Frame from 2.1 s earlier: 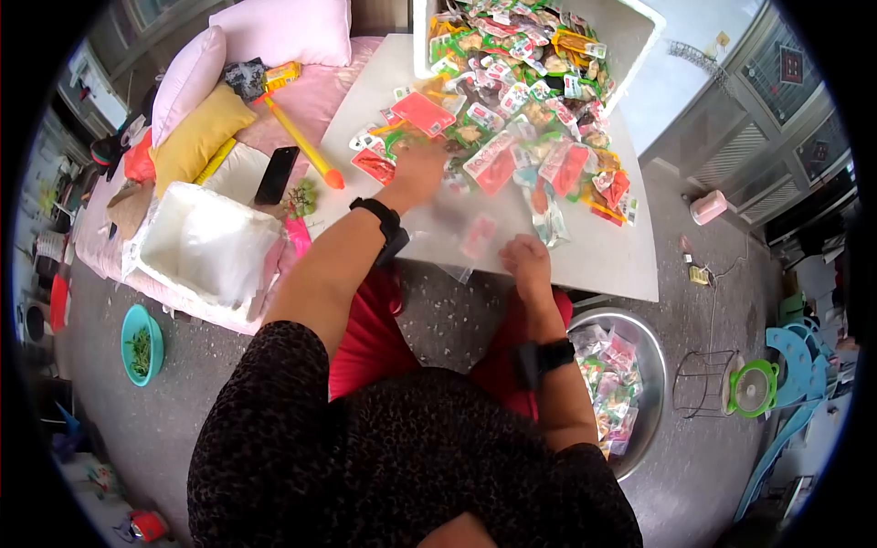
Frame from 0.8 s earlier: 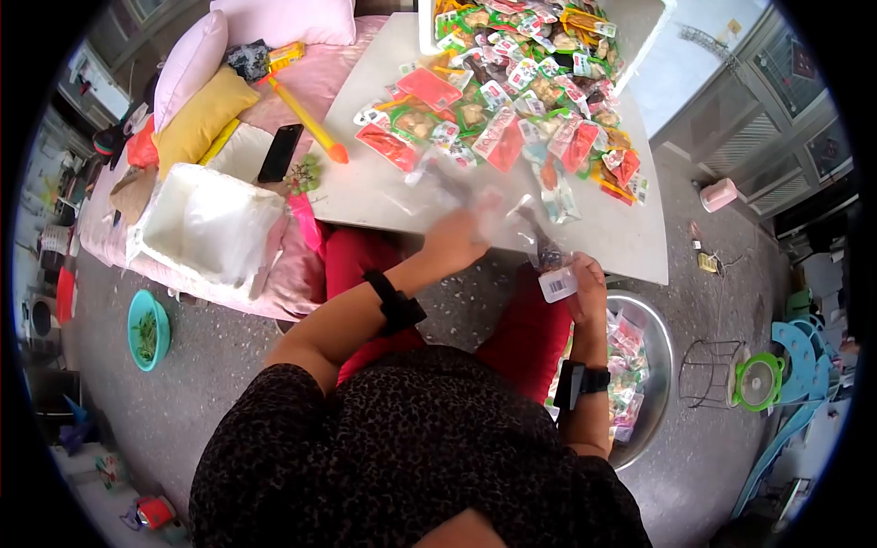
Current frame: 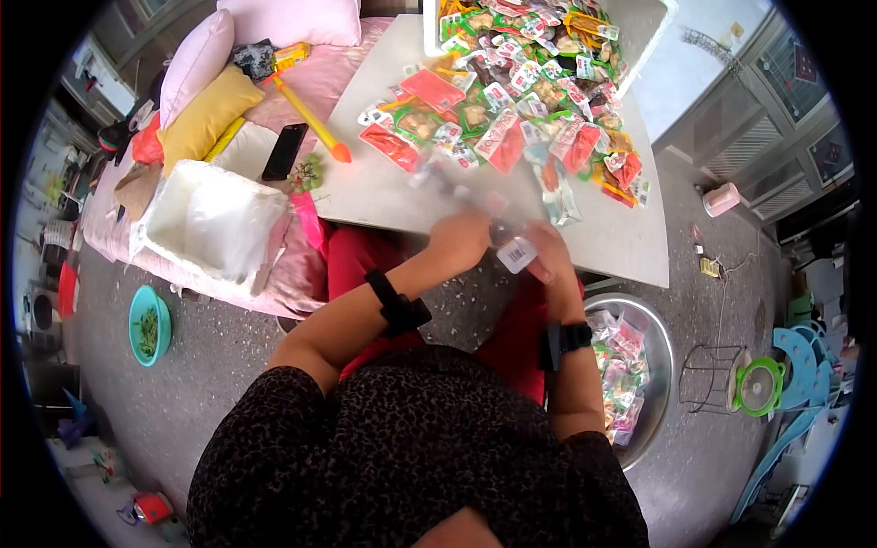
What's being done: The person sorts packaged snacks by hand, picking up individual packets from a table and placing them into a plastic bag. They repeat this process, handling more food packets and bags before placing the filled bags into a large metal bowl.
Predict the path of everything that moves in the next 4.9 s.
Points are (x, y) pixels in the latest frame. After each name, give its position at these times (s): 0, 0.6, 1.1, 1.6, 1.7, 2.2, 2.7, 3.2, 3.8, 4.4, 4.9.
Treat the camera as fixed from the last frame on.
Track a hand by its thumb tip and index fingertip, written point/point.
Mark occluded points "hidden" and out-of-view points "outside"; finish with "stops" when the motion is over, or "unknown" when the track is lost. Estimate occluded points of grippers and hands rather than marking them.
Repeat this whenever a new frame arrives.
dark snack packet with white label: (502, 240) (466, 207) (450, 207) (456, 213) (456, 213) (456, 213) (456, 213) (456, 213) hidden hidden hidden
dark snack packet with white label: hidden hidden (484, 69) (484, 69) (484, 69) (484, 67) (474, 52) (476, 103) (499, 263) (540, 256) (515, 240)
left hand: (484, 228)/(481, 226) (483, 242)/(480, 239) (492, 243)/(490, 225) (481, 190)/(479, 174) (478, 149)/(474, 138) (465, 63)/(461, 51) (461, 45)/(458, 44) (429, 73)/(430, 70) (464, 236)/(485, 222) (472, 244)/(470, 238) (472, 235)/(480, 214)
right hand: (527, 227)/(522, 223) (504, 231)/(502, 226) (503, 217)/(497, 207) (545, 215)/(546, 209) (540, 220)/(543, 212) (538, 219)/(541, 209) (539, 220)/(542, 210) (549, 214)/(551, 209) (535, 267)/(528, 248) (564, 265)/(567, 254) (534, 249)/(535, 234)

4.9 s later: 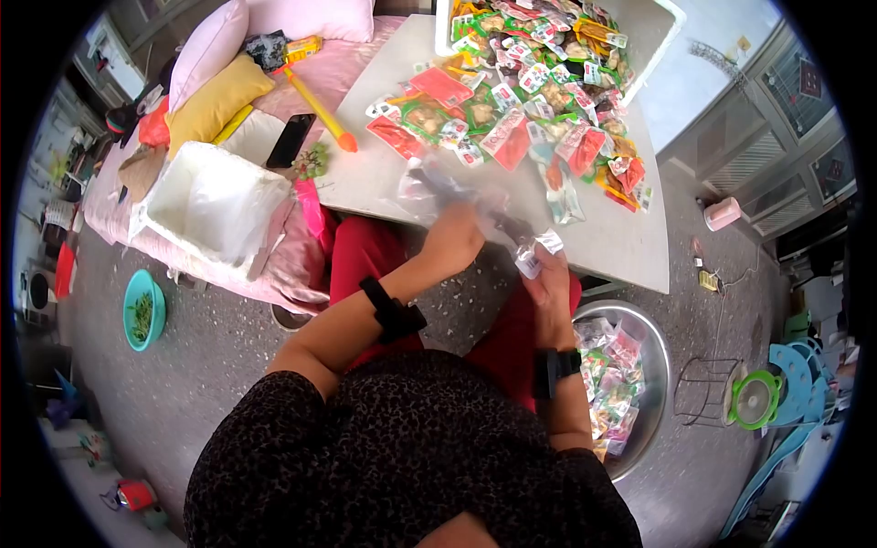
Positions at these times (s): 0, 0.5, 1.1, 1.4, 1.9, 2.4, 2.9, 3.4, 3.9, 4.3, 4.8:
clear zip bag with dark snacks: (447, 196) (442, 199) (442, 199) (448, 201) (450, 201) (441, 196) (444, 199) (444, 199) (440, 197) (439, 199) (473, 207)
dark snack packet with white label: (518, 234) (532, 268) (520, 262) (545, 252) (519, 260) (500, 232) (470, 218) (454, 204) hidden hidden hidden
left hand: (475, 227)/(484, 206) (500, 254)/(506, 220) (512, 234)/(517, 222) (502, 241)/(493, 225) (479, 236)/(479, 229) (474, 229)/(484, 210) (482, 242)/(477, 238) (481, 241)/(484, 234) (484, 237)/(486, 228) (468, 259)/(478, 237) (466, 182)/(465, 183)
right hand: (537, 245)/(538, 230) (560, 267)/(558, 253) (543, 294)/(537, 278) (567, 280)/(568, 271) (548, 276)/(542, 274) (530, 227)/(519, 225) (507, 219)/(499, 217) (494, 207)/(504, 205) (486, 217)/(490, 213) (496, 220)/(496, 217) (521, 221)/(551, 179)

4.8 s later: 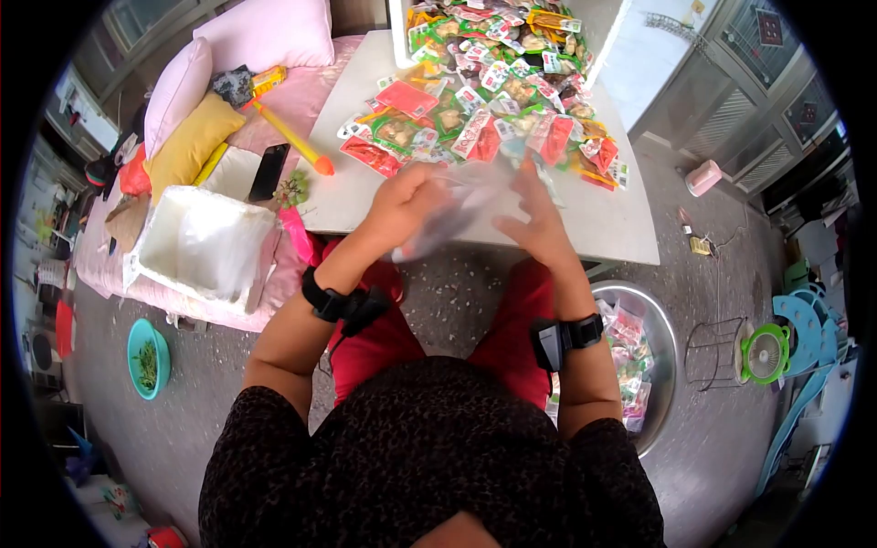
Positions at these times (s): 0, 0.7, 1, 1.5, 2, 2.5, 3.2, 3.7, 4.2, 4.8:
clear zip bag with dark snacks: (449, 210) (475, 207) (486, 213) (494, 298) (645, 323) (601, 385) (615, 373) (590, 357) hidden hidden
left hand: (439, 187)/(438, 188) (447, 175)/(454, 181) (450, 176)/(456, 184) (490, 263)/(497, 264) (435, 269)/(436, 270) (417, 290)/(415, 289) (416, 293)/(415, 291) (396, 266)/(395, 262) (224, 246)/(215, 241) (222, 255)/(221, 257)
right hand: (499, 216)/(522, 172) (519, 203)/(518, 189) (534, 216)/(535, 209) (513, 303)/(519, 292) (668, 336)/(665, 344) (627, 395)/(625, 401) (618, 395)/(622, 398) (621, 310)/(622, 307) (544, 269)/(550, 260) (540, 269)/(544, 259)

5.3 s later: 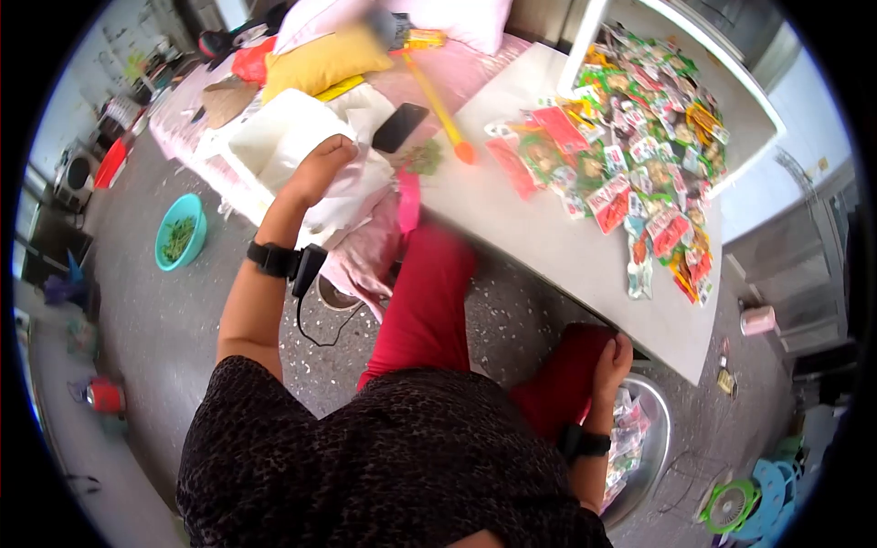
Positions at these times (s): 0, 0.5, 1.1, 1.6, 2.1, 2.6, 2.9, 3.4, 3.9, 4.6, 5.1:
clear zip bag: (349, 182) (562, 327) (543, 251) (533, 237) (540, 240) (545, 228) (559, 223) (549, 220) (541, 228) (554, 239) (556, 239)
red snack packet: (610, 203) (610, 203) (610, 203) (610, 203) (610, 203) (610, 203) (610, 203) (616, 196) (612, 267) (582, 274) (572, 246)
left hand: (352, 150)/(354, 158) (566, 291)/(590, 298) (497, 187)/(495, 181) (565, 264)/(553, 260) (558, 254)/(555, 259) (556, 253)/(555, 245) (551, 239)/(553, 230) (557, 251)/(552, 249) (562, 256)/(555, 253) (579, 273)/(576, 269) (585, 280)/(586, 274)
right hand: (612, 342)/(619, 336) (591, 316)/(573, 296) (590, 269)/(588, 269) (568, 252)/(565, 258) (568, 248)/(568, 252) (566, 249)/(564, 237) (577, 242)/(581, 227) (607, 218)/(613, 204) (631, 284)/(629, 272) (597, 277)/(589, 272) (587, 268)/(583, 271)

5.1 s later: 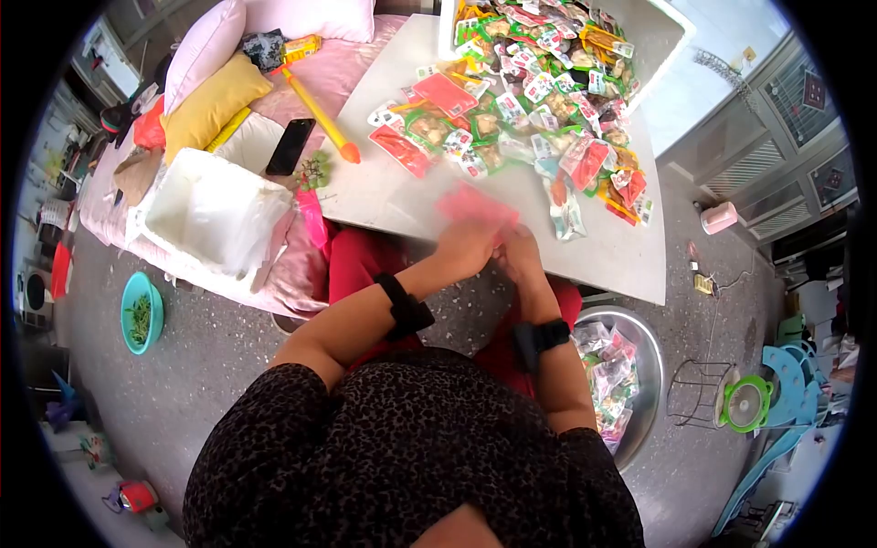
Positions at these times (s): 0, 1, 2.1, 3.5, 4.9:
red snack packet: (477, 211) (464, 200) (464, 200) (460, 200) (464, 191)
red snack packet: (400, 151) (402, 150) (538, 250) (491, 236) (450, 213)
left hand: (496, 243)/(496, 236) (396, 141)/(400, 140) (502, 273)/(502, 265) (502, 253)/(497, 252) (478, 253)/(483, 222)
right hand: (500, 228)/(496, 232) (521, 236)/(520, 228) (557, 260)/(553, 238) (520, 241)/(516, 247) (597, 179)/(597, 177)

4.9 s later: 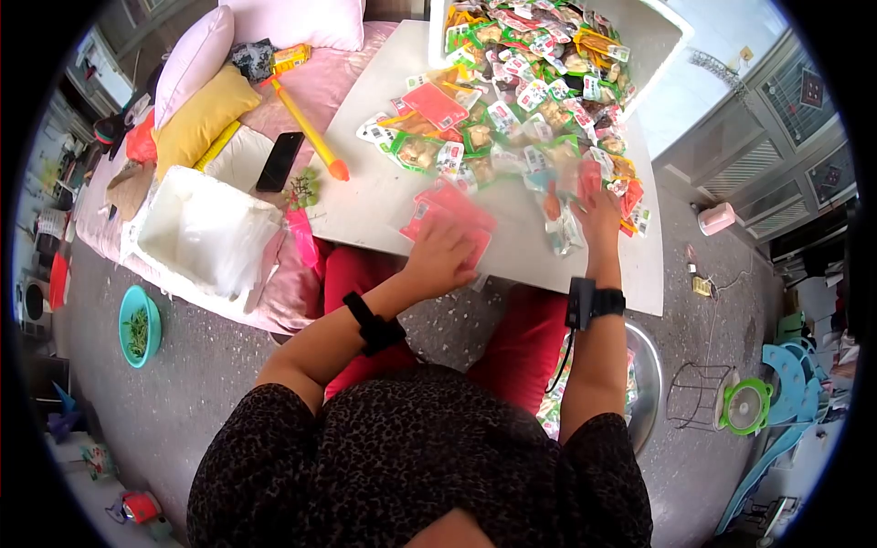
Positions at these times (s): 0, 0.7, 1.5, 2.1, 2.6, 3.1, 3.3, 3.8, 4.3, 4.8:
clear zip bag: (447, 227) (445, 231) (448, 233) (449, 232) (453, 237) (453, 231) (455, 231) (487, 226) (514, 326) (651, 394)
red snack packet: (591, 178) (520, 263) (543, 274) (524, 283) (498, 257) (462, 220) (464, 217) hidden hidden hidden
left hand: (470, 274)/(474, 242) (498, 278)/(504, 259) (495, 272)/(489, 250) (486, 266)/(489, 247) (492, 276)/(491, 270) (488, 281)/(490, 275) (483, 291)/(488, 280) (475, 224)/(481, 218) (497, 291)/(507, 287) (439, 299)/(440, 300)
right hand: (593, 192)/(593, 190) (583, 274)/(558, 263) (573, 295)/(566, 293) (555, 294)/(547, 293) (525, 259)/(517, 259) (496, 256)/(496, 254) (506, 264)/(505, 256) (543, 255)/(560, 232) (549, 335)/(554, 324) (652, 407)/(651, 411)

